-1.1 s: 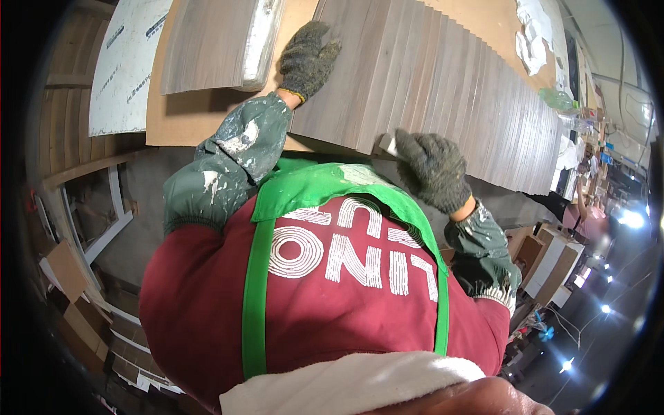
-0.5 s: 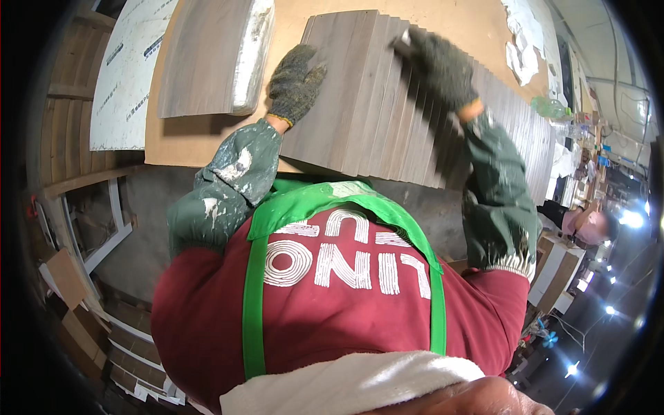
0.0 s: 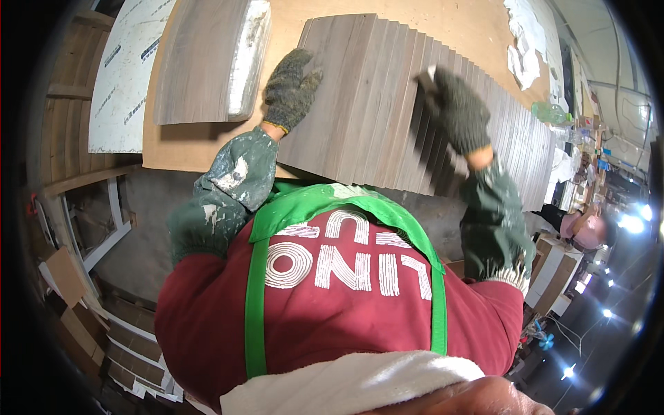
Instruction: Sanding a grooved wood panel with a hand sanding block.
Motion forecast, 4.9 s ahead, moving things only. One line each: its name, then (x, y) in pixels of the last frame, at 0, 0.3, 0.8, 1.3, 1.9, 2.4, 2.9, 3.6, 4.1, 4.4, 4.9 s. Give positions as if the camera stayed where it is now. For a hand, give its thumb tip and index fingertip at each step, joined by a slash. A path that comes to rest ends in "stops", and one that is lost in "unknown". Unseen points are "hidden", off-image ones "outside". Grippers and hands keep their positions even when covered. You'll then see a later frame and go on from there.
small white sanding block: (427, 76) (441, 34) (429, 42) (440, 72) (462, 42) (423, 124) (418, 159) (374, 157) (398, 159) (419, 120) (369, 56)
right hand: (429, 96)/(438, 72) (442, 47)/(449, 39) (422, 56)/(433, 29) (436, 88)/(447, 57) (459, 48)/(470, 24) (425, 145)/(430, 113) (423, 170)/(430, 137) (397, 173)/(387, 145) (409, 178)/(409, 151) (416, 142)/(420, 108) (388, 69)/(375, 48)

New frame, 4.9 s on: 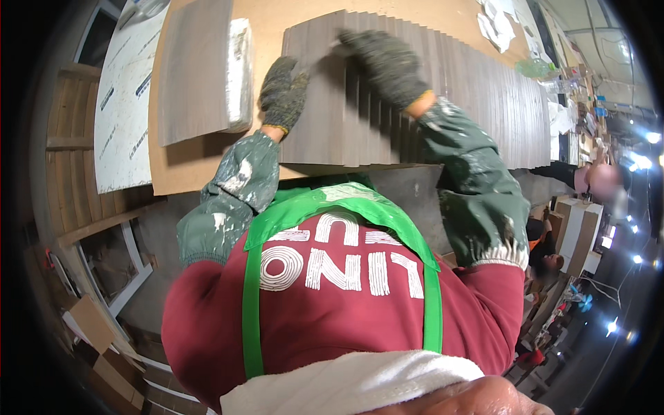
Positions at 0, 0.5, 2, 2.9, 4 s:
small white sanding block: (342, 45) (412, 37) (443, 32) (434, 90) (403, 88)
left hand: (304, 76)/(293, 62) (290, 77)/(281, 66) (269, 78)/(262, 68) (274, 75)/(267, 66) unknown
right hand: (363, 52)/(346, 36) (420, 48)/(420, 25) (448, 41)/(446, 25) (440, 102)/(440, 74) (414, 99)/(411, 71)

